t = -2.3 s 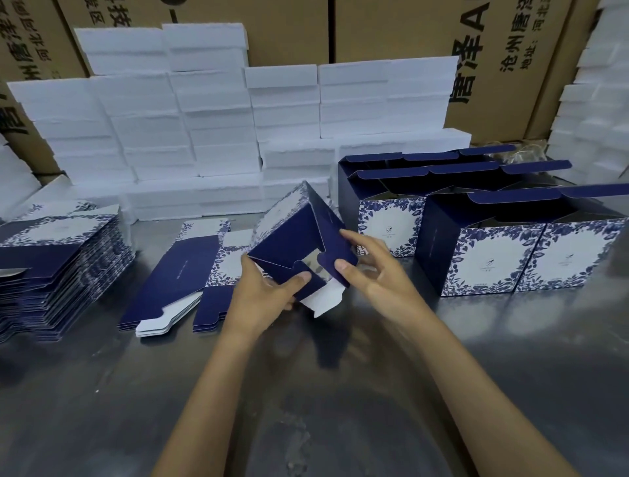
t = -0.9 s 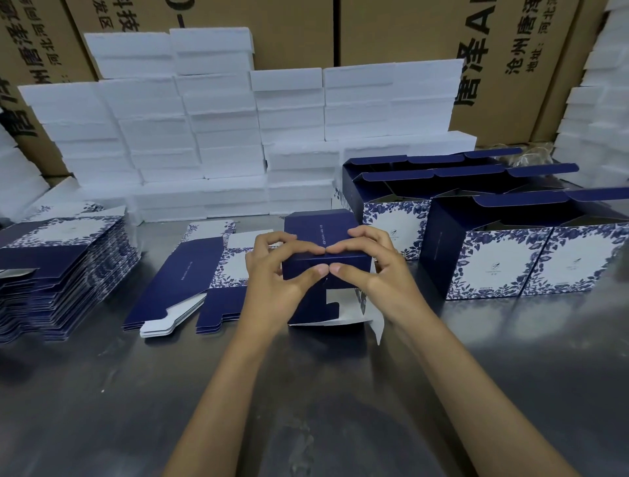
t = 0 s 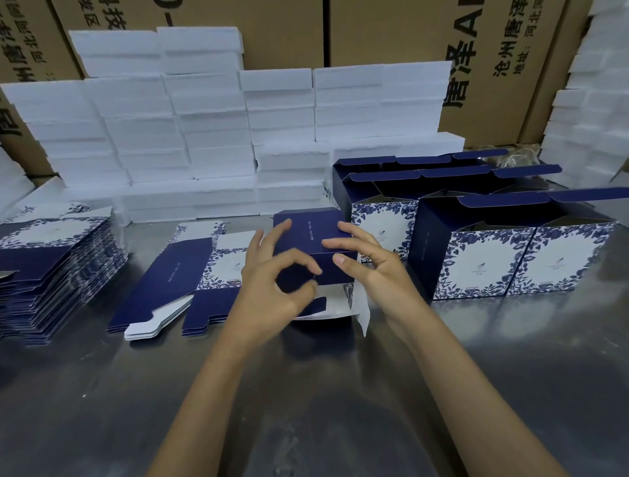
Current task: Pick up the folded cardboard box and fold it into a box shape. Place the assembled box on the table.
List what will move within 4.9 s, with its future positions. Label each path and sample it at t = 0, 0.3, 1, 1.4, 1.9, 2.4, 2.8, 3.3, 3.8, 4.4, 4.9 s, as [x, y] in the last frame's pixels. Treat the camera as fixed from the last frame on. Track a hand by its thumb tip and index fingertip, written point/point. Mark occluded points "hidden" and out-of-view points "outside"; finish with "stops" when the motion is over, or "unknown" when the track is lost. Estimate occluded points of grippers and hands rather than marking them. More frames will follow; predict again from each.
navy and white floral cardboard box: [314, 264] [316, 258] [312, 255] [317, 259] [313, 252] [331, 275] [332, 282] [333, 282] [335, 283] [332, 288] [328, 296]
left hand: [316, 283]/[320, 273] [335, 307]/[322, 271] [305, 285]/[275, 226] [303, 285]/[282, 231] [263, 244]/[260, 229] [270, 232]/[283, 241] [294, 250]/[282, 270] [293, 239]/[277, 256] [289, 226]/[274, 244] [288, 240]/[276, 249] [287, 238]/[276, 248]
right hand: [335, 259]/[324, 243] [344, 257]/[334, 229] [320, 282]/[334, 252] [329, 271]/[336, 259] [354, 246]/[340, 248] [373, 226]/[359, 231] [342, 253]/[361, 212] [349, 253]/[356, 212] [354, 254]/[349, 221] [359, 245]/[353, 227] [355, 251]/[385, 261]

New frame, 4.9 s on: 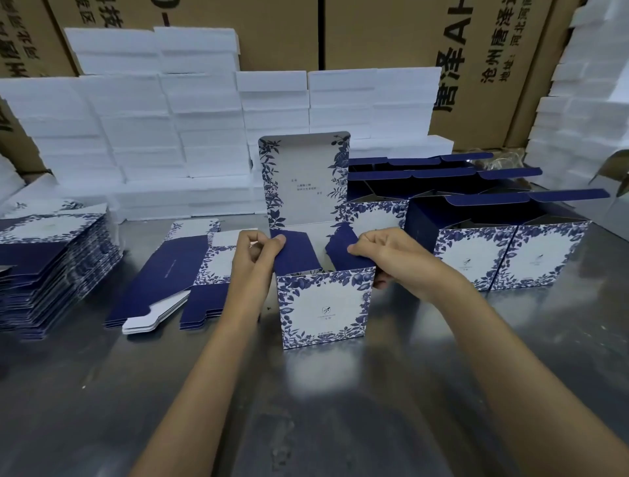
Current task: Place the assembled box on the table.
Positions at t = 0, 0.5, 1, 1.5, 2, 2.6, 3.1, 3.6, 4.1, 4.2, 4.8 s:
navy and white floral cardboard box: [322, 290] [331, 297] [331, 295] [332, 300] [336, 301] [336, 304] [336, 303] [342, 314] [350, 322] [350, 319] [381, 293]
left hand: [283, 235]/[273, 244] [296, 243]/[281, 253] [298, 237]/[287, 213] [294, 245]/[295, 236] [314, 226]/[317, 237] [297, 225]/[301, 237] [283, 230]/[289, 246] [322, 243]/[323, 244] [341, 304]/[339, 284] [342, 300]/[339, 282] [311, 293]/[318, 283]
right hand: [348, 248]/[377, 256] [349, 233]/[376, 252] [376, 203]/[360, 202] [345, 244]/[354, 235] [328, 231]/[329, 238] [345, 233]/[350, 238] [351, 238]/[352, 237] [336, 253]/[337, 249] [344, 301]/[340, 280] [343, 297]/[341, 279] [399, 279]/[388, 270]

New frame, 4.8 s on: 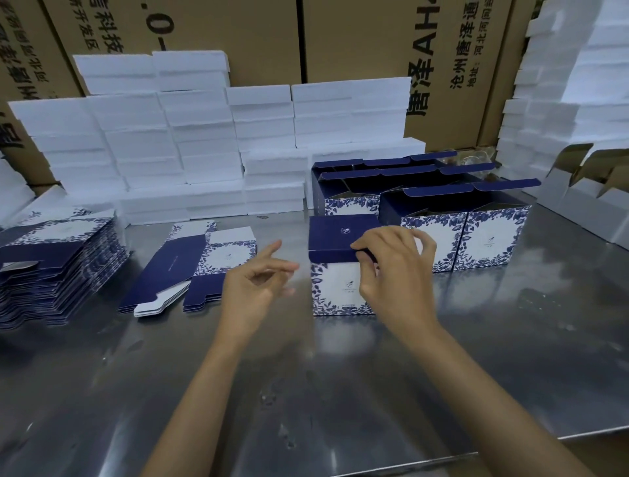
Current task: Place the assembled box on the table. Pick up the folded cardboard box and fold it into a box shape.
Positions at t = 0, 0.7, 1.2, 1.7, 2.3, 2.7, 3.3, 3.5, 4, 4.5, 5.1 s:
navy and white floral cardboard box: [344, 266] [365, 234] [358, 234] stops
navy and white floral cardboard box: [197, 266] [197, 266] [197, 266] [197, 266] [197, 266] [203, 243] [241, 217] [266, 216] [260, 256] [258, 254] [260, 265]
left hand: [292, 272]/[297, 263] [351, 256]/[338, 236] [306, 255]/[314, 240] [211, 260]/[224, 244] [195, 279]/[174, 280] [181, 265]/[152, 258] [225, 256]/[210, 227] [220, 266]/[227, 207] [251, 295]/[252, 262] [221, 255]/[227, 260] [221, 259]/[222, 256]
right hand: [363, 257]/[353, 250] [380, 255]/[381, 219] [331, 284]/[315, 236] [322, 283]/[323, 255] [237, 275]/[250, 277] [250, 256]/[254, 241] [289, 254]/[288, 242] [305, 231]/[280, 242] [297, 262]/[291, 251] [300, 262]/[292, 251] [301, 267]/[293, 260]

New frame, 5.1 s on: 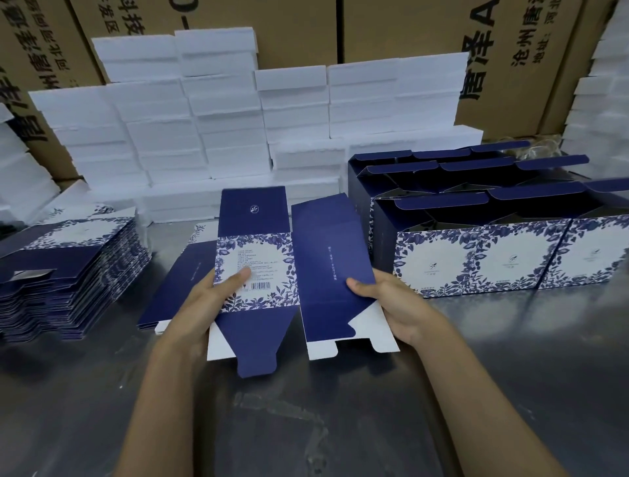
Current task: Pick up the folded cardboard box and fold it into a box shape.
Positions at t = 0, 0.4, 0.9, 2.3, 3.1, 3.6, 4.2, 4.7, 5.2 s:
navy and white floral cardboard box: [295, 275] [293, 292] [282, 275] [294, 261] [295, 261] [295, 261] [297, 259] [299, 261] [301, 263]
left hand: [253, 272]/[252, 266] [239, 268]/[246, 273] [227, 253]/[194, 244] [285, 273]/[278, 242] [286, 275]/[281, 244] [286, 273]/[280, 242] [305, 306]/[289, 238] [300, 260]/[298, 249] [291, 263]/[295, 248]
right hand: [345, 281]/[334, 272] [346, 271]/[332, 268] [342, 270]/[329, 265] [320, 299]/[334, 286] [328, 288]/[347, 299] [323, 272]/[347, 287] [309, 265]/[311, 239] [304, 261]/[305, 247] [311, 257]/[310, 246]

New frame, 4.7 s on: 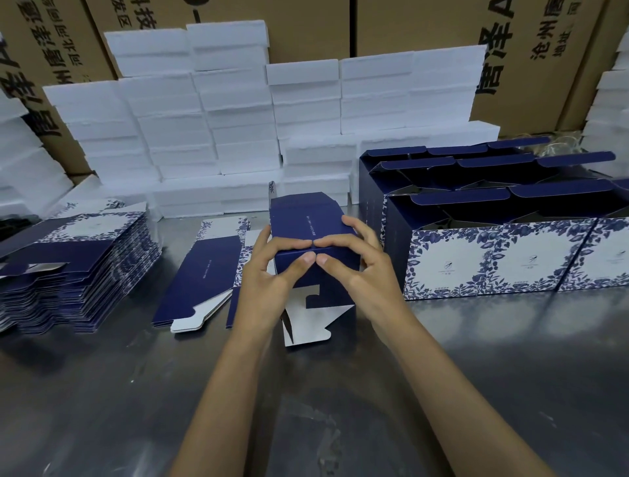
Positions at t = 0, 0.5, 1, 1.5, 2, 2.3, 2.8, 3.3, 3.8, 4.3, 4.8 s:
navy and white floral cardboard box: [312, 259] [313, 260] [316, 260] [301, 228] [323, 240] [323, 253] [327, 253] [326, 254] [324, 255] [323, 254] [326, 250]
left hand: [312, 257]/[310, 246] [303, 260]/[307, 245] [300, 260]/[304, 252] [264, 236]/[259, 224] [335, 284]/[338, 295] [325, 298]/[335, 318] [322, 260]/[320, 235] [325, 251]/[326, 237] [319, 248]/[320, 234] [304, 248]/[308, 235] [331, 294]/[326, 267]
right hand: [316, 258]/[317, 244] [323, 254]/[322, 243] [332, 252]/[331, 243] [348, 244]/[331, 239] [334, 242]/[327, 214] [338, 260]/[324, 240] [338, 262]/[338, 228] [330, 254]/[330, 235] [332, 251]/[332, 236] [344, 250]/[342, 235] [352, 254]/[356, 227]

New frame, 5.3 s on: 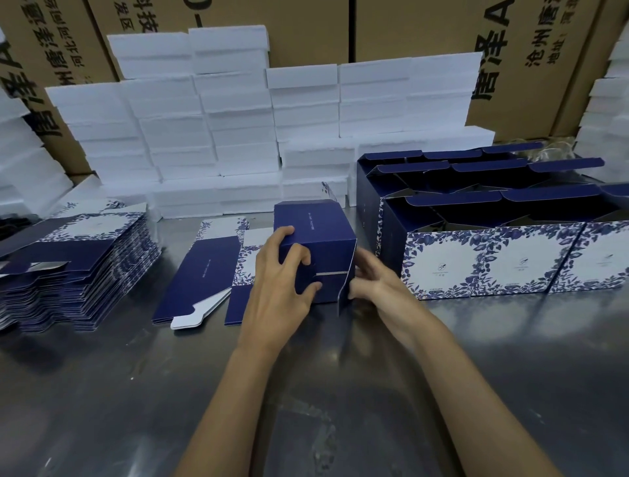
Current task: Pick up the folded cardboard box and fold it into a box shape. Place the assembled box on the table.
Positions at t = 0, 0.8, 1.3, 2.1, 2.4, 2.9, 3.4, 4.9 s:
navy and white floral cardboard box: [316, 251] [332, 254] [327, 239] [320, 268] [324, 270] [334, 275] [332, 278] [336, 279]
left hand: [320, 283]/[308, 264] [315, 292]/[288, 230] [277, 263]/[276, 233] [305, 278]/[283, 217] [280, 226]/[297, 227] [291, 216]/[299, 245] [317, 218]/[304, 212] [292, 222]/[280, 239]
right hand: [350, 294]/[336, 247] [336, 264]/[359, 245] [363, 229]/[363, 225] [363, 244]/[356, 230] [342, 237]/[356, 221] [351, 255]/[352, 228] [349, 252]/[353, 215] [358, 258]/[351, 227]

